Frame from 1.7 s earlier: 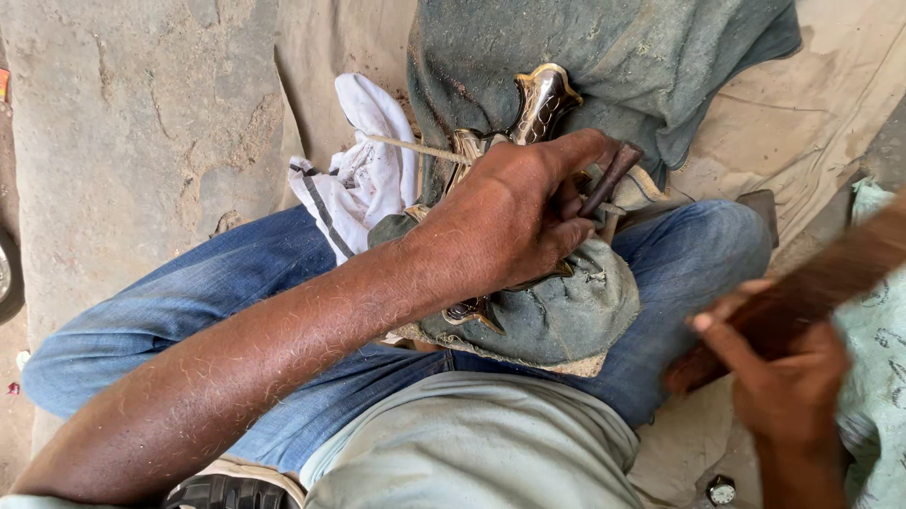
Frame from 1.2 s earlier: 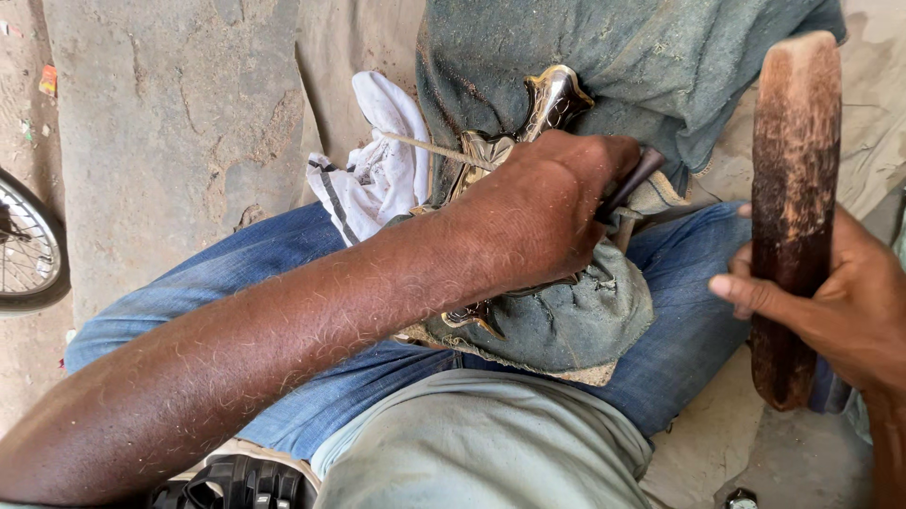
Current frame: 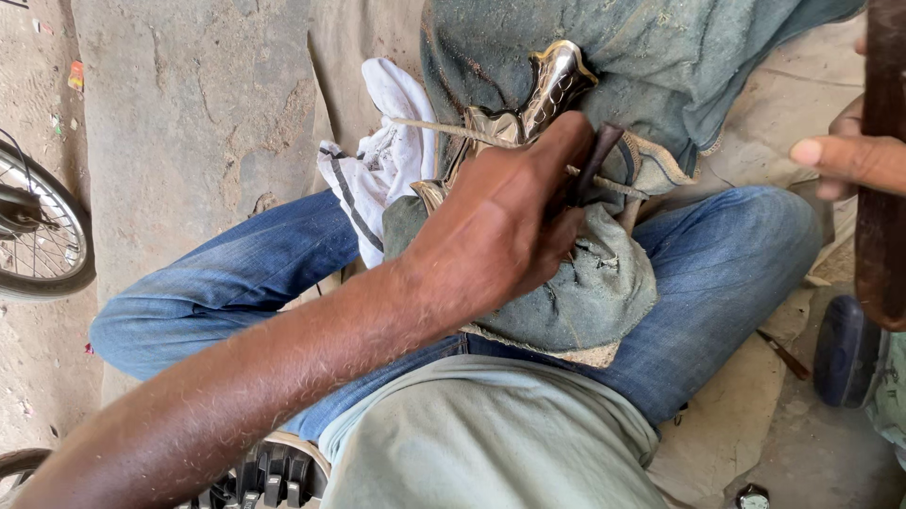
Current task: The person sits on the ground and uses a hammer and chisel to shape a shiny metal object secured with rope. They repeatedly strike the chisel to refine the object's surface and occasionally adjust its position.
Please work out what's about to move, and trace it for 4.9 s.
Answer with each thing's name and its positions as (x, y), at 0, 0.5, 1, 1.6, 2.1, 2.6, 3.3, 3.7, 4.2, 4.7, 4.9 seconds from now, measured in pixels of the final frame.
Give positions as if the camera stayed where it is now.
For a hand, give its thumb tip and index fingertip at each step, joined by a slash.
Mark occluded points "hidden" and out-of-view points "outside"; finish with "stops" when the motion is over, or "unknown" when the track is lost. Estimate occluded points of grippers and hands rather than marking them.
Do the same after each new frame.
dark metal chisel: (590, 167) (585, 182) (638, 215) (649, 268) (676, 222) (652, 216) (649, 211) (622, 191) (560, 189) (546, 192) (545, 191)
wooden mallet stick: (886, 163) (754, 141) (891, 205) (753, 368) (772, 380) (751, 308) (756, 293) (828, 216) (885, 49) (760, 146) (768, 136)
left hand: (574, 212)/(582, 146) (575, 226)/(578, 156) (595, 226)/(654, 179) (641, 242)/(698, 261) (637, 237)/(701, 209) (609, 235)/(651, 198) (597, 234)/(651, 194) (586, 220)/(642, 148) (558, 234)/(554, 170) (556, 234)/(533, 183) (554, 233)/(537, 177)
right hand: (763, 167)/(813, 166) (777, 219)/(808, 183) (778, 302)/(810, 289) (678, 383)/(707, 375) (687, 383)/(718, 372) (671, 359)/(722, 305) (719, 359)/(754, 316) (782, 305)/(799, 290) (840, 177)/(846, 195) (847, 162)/(862, 165) (853, 169)/(872, 166)

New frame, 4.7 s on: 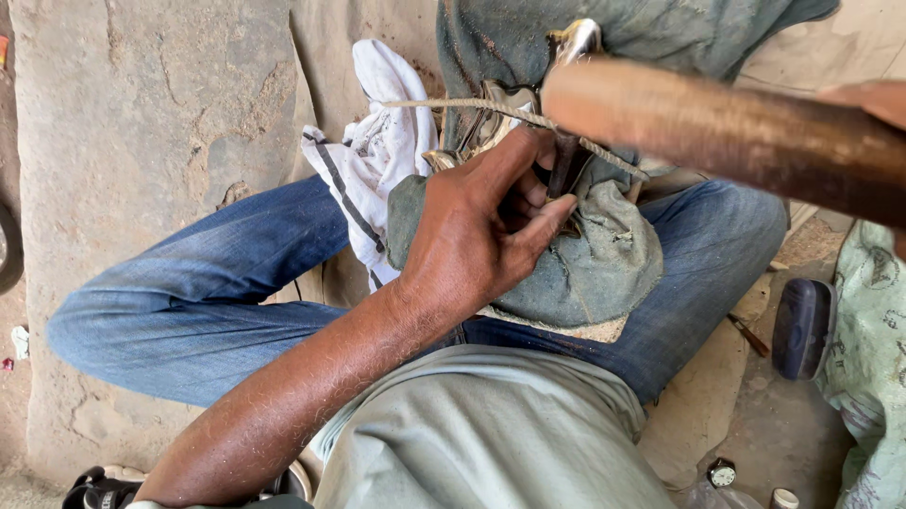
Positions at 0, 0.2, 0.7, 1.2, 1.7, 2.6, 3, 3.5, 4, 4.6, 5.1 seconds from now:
dark metal chisel: (562, 167) (562, 165) (608, 175) (638, 237) (637, 251) (648, 191) (650, 194) (647, 205) (635, 191) (584, 175) (558, 177)
wooden mallet stick: (736, 137) (742, 127) (867, 169) (734, 306) (710, 345) (756, 239) (783, 260) (776, 269) (818, 286) (879, 185) (742, 146)
left hand: (569, 209)/(550, 156) (568, 208)/(555, 151) (583, 217)/(607, 156) (615, 210)/(666, 212) (628, 232)/(662, 231) (610, 226)/(676, 158) (611, 230)/(680, 163) (610, 226)/(661, 183) (594, 213)/(663, 154) (567, 220)/(590, 152) (554, 219)/(548, 157)
right hand: (800, 157)/(811, 160) (805, 163)/(819, 161) (764, 272)/(784, 264) (688, 355)/(714, 349) (648, 366)/(673, 359) (701, 316)/(732, 271) (695, 325)/(726, 279) (700, 330)/(726, 292) (747, 314)/(777, 281) (814, 238)/(812, 232) (823, 193)/(810, 181)

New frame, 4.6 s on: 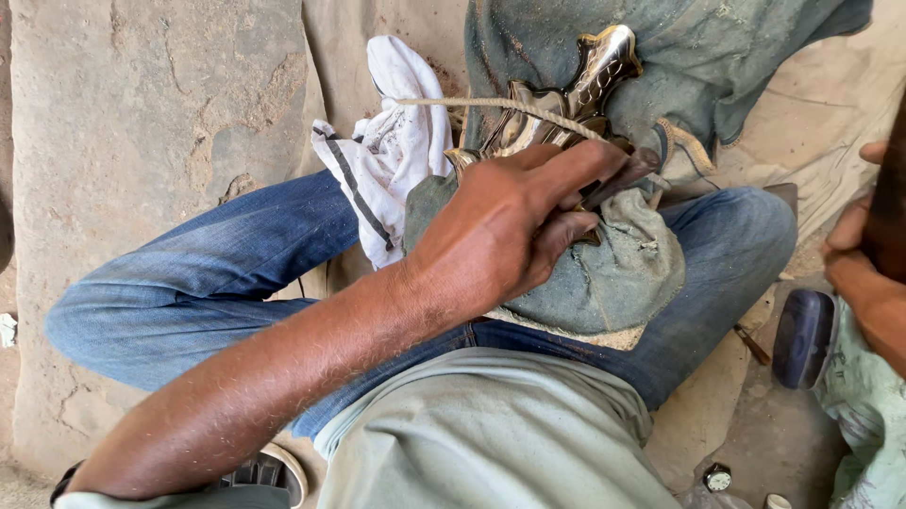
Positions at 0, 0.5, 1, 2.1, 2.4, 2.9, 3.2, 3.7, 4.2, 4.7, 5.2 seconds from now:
dark metal chisel: (614, 181) (586, 182) (571, 185) (670, 224) (669, 224) (667, 230) (665, 218) (661, 217) (650, 251) (635, 274) (663, 219)
wooden mallet stick: (892, 198) (759, 154) (787, 147) (796, 332) (806, 320) (777, 306) (816, 325) (824, 350) (723, 321) (749, 388) (806, 349)
left hand: (593, 226)/(623, 158) (578, 224)/(578, 161) (574, 213)/(566, 156) (633, 251)/(707, 200) (626, 252)/(686, 208) (622, 258)/(684, 220) (626, 252)/(693, 207) (619, 246)/(695, 200) (626, 234)/(688, 232) (636, 255)/(661, 268) (617, 239)/(672, 202)
right hand: (825, 248)/(822, 242) (839, 205)/(826, 192) (840, 222)/(847, 189) (721, 332)/(762, 296) (710, 346)/(737, 307) (720, 346)/(756, 318) (710, 349)/(743, 333) (721, 349)/(758, 335) (671, 307)/(702, 306) (680, 315)/(713, 318) (708, 353)/(763, 333)

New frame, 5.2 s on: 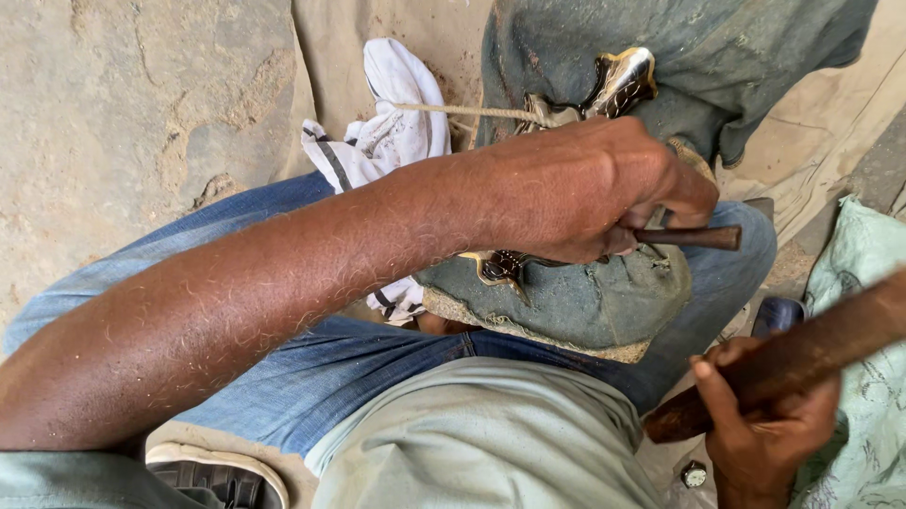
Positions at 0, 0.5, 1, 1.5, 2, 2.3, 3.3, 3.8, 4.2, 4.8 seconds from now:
dark metal chisel: (671, 238) (666, 223) (666, 269) (661, 241) (622, 198) (586, 196) (650, 192) (663, 236) (660, 262) (651, 288)
wooden mallet stick: (790, 359) (792, 321) (773, 379) (751, 314) (790, 186) (772, 158) (824, 331) (808, 265) (791, 382) (773, 400)
left hand: (625, 255)/(681, 222) (640, 232)/(699, 204) (663, 232)/(663, 239) (656, 207)/(700, 211) (592, 238)/(631, 168) (576, 235)/(583, 172) (617, 221)/(662, 154) (639, 218)/(688, 201) (656, 231)/(702, 237) (668, 253)/(687, 273)
right hand: (698, 363)/(749, 344) (692, 360)/(721, 347) (668, 371)/(690, 371) (683, 354)/(728, 326) (753, 292)/(798, 245) (778, 227)/(817, 173) (776, 297)/(814, 258) (730, 335)/(761, 310) (698, 371)/(724, 372) (659, 387)/(686, 392)

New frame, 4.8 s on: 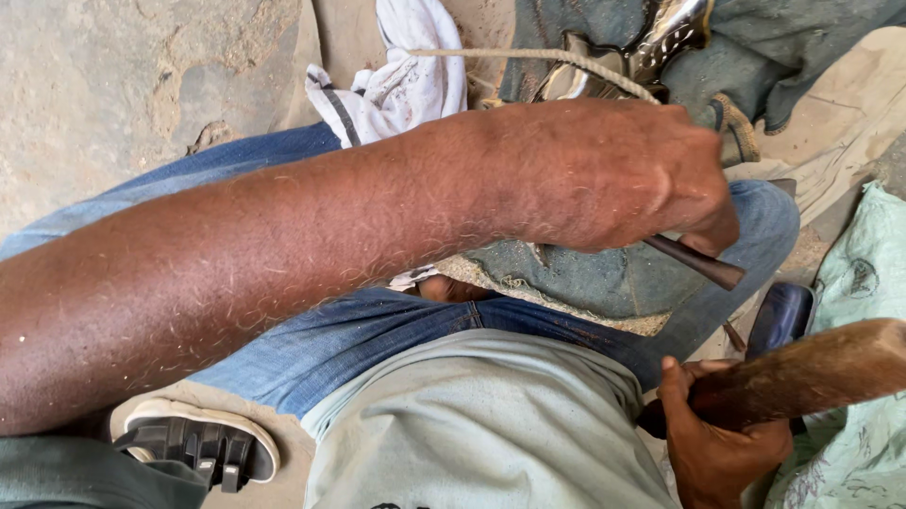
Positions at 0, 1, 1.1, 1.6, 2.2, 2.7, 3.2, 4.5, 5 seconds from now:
dark metal chisel: (679, 253) (564, 156) (562, 151) (582, 140) (682, 177) (677, 216) (663, 169) (624, 164) (572, 178)
wooden mallet stick: (786, 379) (780, 75) (785, 48) outside (849, 298) (758, 304) (864, 256) outside (883, 112)
left hand: (705, 214)/(721, 239) (588, 191)/(552, 163) (587, 189)/(554, 153) (594, 187)/(575, 126) (661, 182)/(720, 146) (678, 174)/(724, 189) (637, 184)/(695, 129) (599, 198)/(643, 125) (571, 210)/(580, 162)
right hand: (666, 362)/(694, 368) (829, 218)/(863, 187) (830, 200)/(861, 167) (838, 164)/(870, 133) (757, 322)/(806, 310) (683, 352)/(740, 320) (771, 323)/(818, 287) (847, 280)/(867, 303) (864, 276)/(878, 228)

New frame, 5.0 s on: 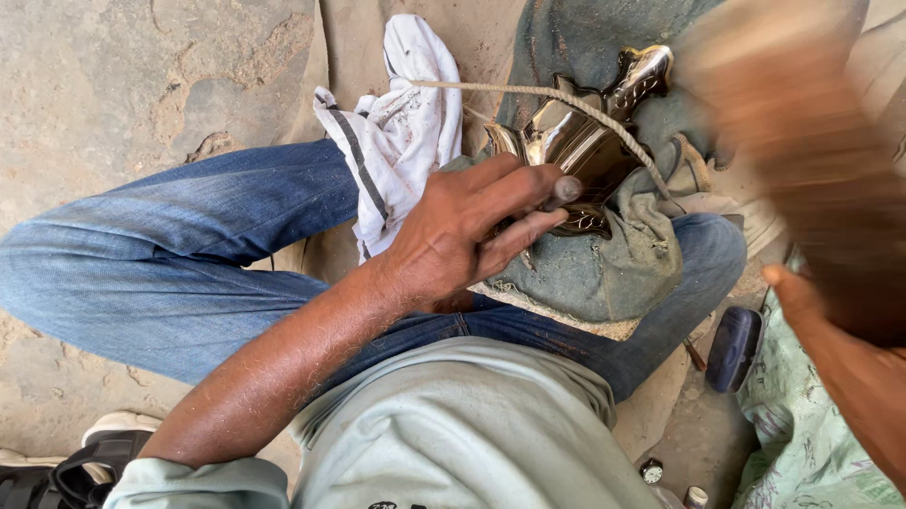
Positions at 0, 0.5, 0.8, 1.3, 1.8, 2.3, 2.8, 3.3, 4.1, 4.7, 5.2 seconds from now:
dark metal chisel: (556, 198) (534, 177) (544, 187) (565, 164) (646, 201) (644, 212) (624, 195) (596, 191) (619, 185) (641, 218) (645, 217)
wooden mallet stick: (807, 163) (736, 166) (709, 183) (751, 192) (767, 316) (774, 324) (803, 368) (806, 369) (812, 370) (803, 278) (764, 372)
left hand: (555, 226)/(564, 184) (552, 210)/(535, 165) (554, 214)/(534, 187) (577, 213)/(581, 149) (624, 224)/(676, 177) (621, 224)/(670, 193) (607, 228)/(638, 168) (588, 226)/(595, 176) (607, 222)/(622, 167) (613, 238)/(660, 191) (625, 232)/(676, 194)
right hand: (799, 300)/(808, 259) (801, 269)/(806, 223) (782, 261)/(805, 180) (777, 263)/(788, 255) (690, 331)/(745, 277) (708, 350)/(721, 316) (769, 298)/(787, 316) (780, 272)/(805, 294) (756, 311)/(777, 321) (725, 342)/(750, 345) (704, 355)/(747, 325)

